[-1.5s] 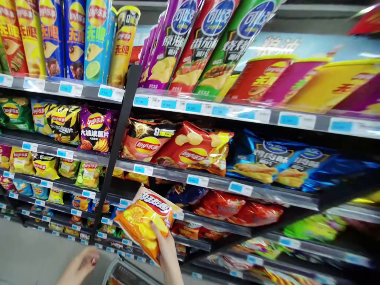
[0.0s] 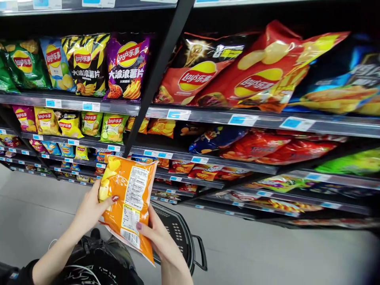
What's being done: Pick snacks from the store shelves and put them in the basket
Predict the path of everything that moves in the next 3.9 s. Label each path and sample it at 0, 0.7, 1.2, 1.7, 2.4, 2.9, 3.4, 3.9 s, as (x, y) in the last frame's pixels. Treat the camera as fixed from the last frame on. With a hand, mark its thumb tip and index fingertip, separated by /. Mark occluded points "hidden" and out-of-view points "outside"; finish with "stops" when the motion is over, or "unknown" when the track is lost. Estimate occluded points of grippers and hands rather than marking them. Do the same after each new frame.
orange chip bag: (128, 204) (120, 205) (125, 192) (121, 197) (111, 190) (112, 202) (116, 200) (115, 184)
left hand: (117, 196)/(111, 182) (113, 195)/(116, 189) (108, 204)/(109, 186) (108, 192)/(110, 186) (113, 207)/(111, 185) (97, 198)/(102, 196) (105, 204)/(106, 187) (108, 208)/(106, 184)
right hand: (141, 221)/(134, 194) (130, 205)/(129, 203) (128, 216)/(129, 196) (133, 201)/(130, 193) (110, 220)/(118, 190) (129, 213)/(121, 193) (128, 211)/(127, 191) (118, 207)/(126, 190)

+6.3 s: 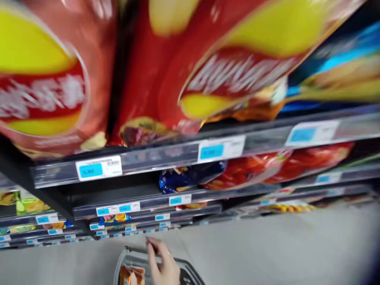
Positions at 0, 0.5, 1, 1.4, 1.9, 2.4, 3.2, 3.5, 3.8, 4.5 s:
orange chip bag: hidden hidden (124, 227) outside hidden hidden hidden hidden hidden hidden

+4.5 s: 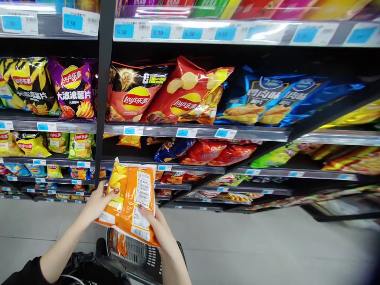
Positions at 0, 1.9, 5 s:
orange chip bag: (131, 201) (122, 211) (112, 205)
left hand: (116, 190)/(113, 181) (112, 209)/(108, 195) (104, 205)/(107, 198)
right hand: (138, 204)/(138, 198) (141, 204)/(126, 201) (125, 201)/(121, 196)

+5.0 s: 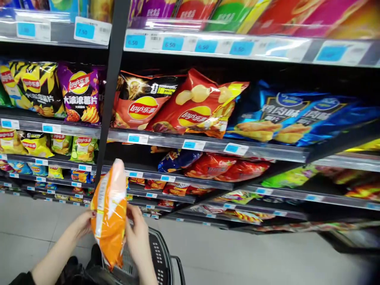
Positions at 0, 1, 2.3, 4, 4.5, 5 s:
orange chip bag: (110, 214) (68, 246) (49, 228) outside (46, 256) (52, 253)
left hand: (103, 214)/(106, 206) (65, 237)/(69, 212) (40, 263)/(52, 221) (23, 265)/(41, 238) (38, 260)/(49, 218) (45, 262)/(54, 225)
right hand: (124, 212)/(120, 205) (86, 247)/(93, 222) (39, 274)/(46, 245) unknown

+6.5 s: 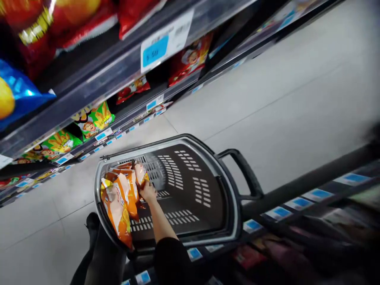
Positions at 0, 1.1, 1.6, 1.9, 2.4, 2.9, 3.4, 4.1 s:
orange chip bag: (131, 187) outside outside hidden hidden hidden hidden hidden

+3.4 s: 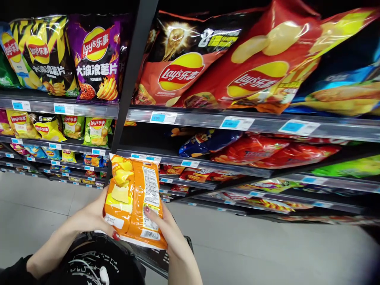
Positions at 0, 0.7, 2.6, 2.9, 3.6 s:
orange chip bag: (134, 201) (139, 196) (141, 197) (138, 199) (119, 179)
left hand: (119, 239)/(120, 182) (121, 213)/(119, 188) (124, 230)/(127, 198) (124, 232)/(126, 202) (120, 221)/(120, 185)
right hand: (145, 205)/(145, 187) (148, 202)/(150, 188) (154, 204)/(153, 188) (149, 204)/(148, 190) (119, 214)/(126, 189)

